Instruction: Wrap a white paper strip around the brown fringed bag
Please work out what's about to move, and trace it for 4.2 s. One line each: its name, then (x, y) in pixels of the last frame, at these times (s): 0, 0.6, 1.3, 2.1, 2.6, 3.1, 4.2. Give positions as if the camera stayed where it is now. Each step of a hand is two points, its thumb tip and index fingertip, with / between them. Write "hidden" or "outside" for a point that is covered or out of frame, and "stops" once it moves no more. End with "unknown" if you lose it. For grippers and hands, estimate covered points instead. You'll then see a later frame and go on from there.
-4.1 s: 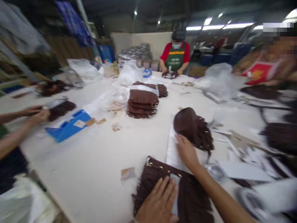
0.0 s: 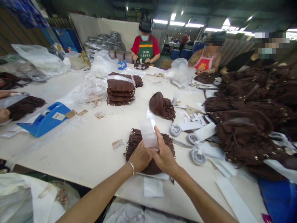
white paper strip: (148, 133) (151, 149) (154, 150) (157, 151) (154, 145) (152, 142) (146, 156)
left hand: (153, 154)/(156, 145) (151, 154)/(151, 139) (150, 155)/(154, 143) (151, 155)/(154, 144) (152, 154)/(153, 144) (151, 154)/(153, 143) (149, 152)/(149, 137)
right hand: (152, 148)/(157, 126) (156, 144)/(152, 143) (153, 213)/(145, 204) (154, 217)/(148, 218) outside (161, 194)/(155, 191) (156, 149)/(152, 147)

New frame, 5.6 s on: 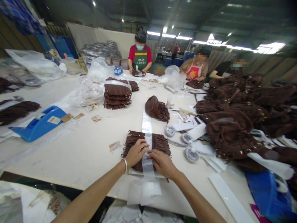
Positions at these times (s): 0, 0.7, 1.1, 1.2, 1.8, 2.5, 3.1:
white paper strip: (148, 160) (148, 160) (148, 162) (150, 164) (147, 164) (145, 173) (146, 212)
left hand: (145, 150)/(150, 146) (146, 149)/(151, 145) (148, 152)/(153, 148) (150, 154)/(155, 152) (149, 158)/(152, 156) (149, 163)/(153, 158) (148, 164)/(152, 159)
right hand: (154, 161)/(148, 160) (156, 162)/(150, 160) (154, 162)/(150, 161) (153, 162)/(150, 162) (151, 168)/(149, 167) (153, 192)/(150, 184) outside/(149, 212)

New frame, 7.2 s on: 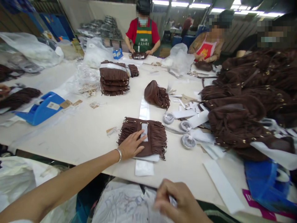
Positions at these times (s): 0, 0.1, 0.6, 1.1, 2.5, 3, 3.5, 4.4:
white paper strip: (144, 168) (144, 168) (144, 168) (139, 168) (142, 168) (142, 176) (142, 162) (143, 141)
left hand: (144, 147)/(148, 137) (143, 147)/(148, 137) (143, 147)/(147, 137) (143, 148)/(146, 137) (143, 148)/(146, 138) (143, 148)/(146, 138) (142, 147)/(145, 135) (139, 142)/(143, 136)
right hand: (151, 194)/(153, 197) (149, 184)/(148, 184) (145, 175)/(142, 173) (142, 170)/(143, 172) (142, 179)/(138, 178) (140, 191)/(138, 194) unknown

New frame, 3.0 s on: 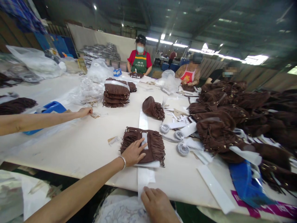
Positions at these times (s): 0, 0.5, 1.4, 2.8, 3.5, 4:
white paper strip: (145, 183) (144, 169) (144, 149) hidden (146, 141) (145, 148)
left hand: (145, 155)/(148, 145) (144, 153)/(147, 143) (141, 150)/(145, 143) unknown

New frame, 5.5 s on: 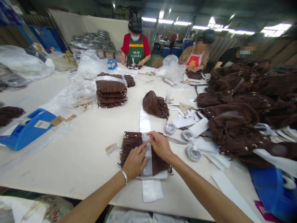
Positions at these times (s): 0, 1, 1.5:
left hand: (147, 158)/(150, 148) (146, 156)/(148, 150) (147, 154)/(145, 142)
right hand: (151, 140)/(147, 135) (150, 150)/(147, 149) (149, 154)/(145, 151)

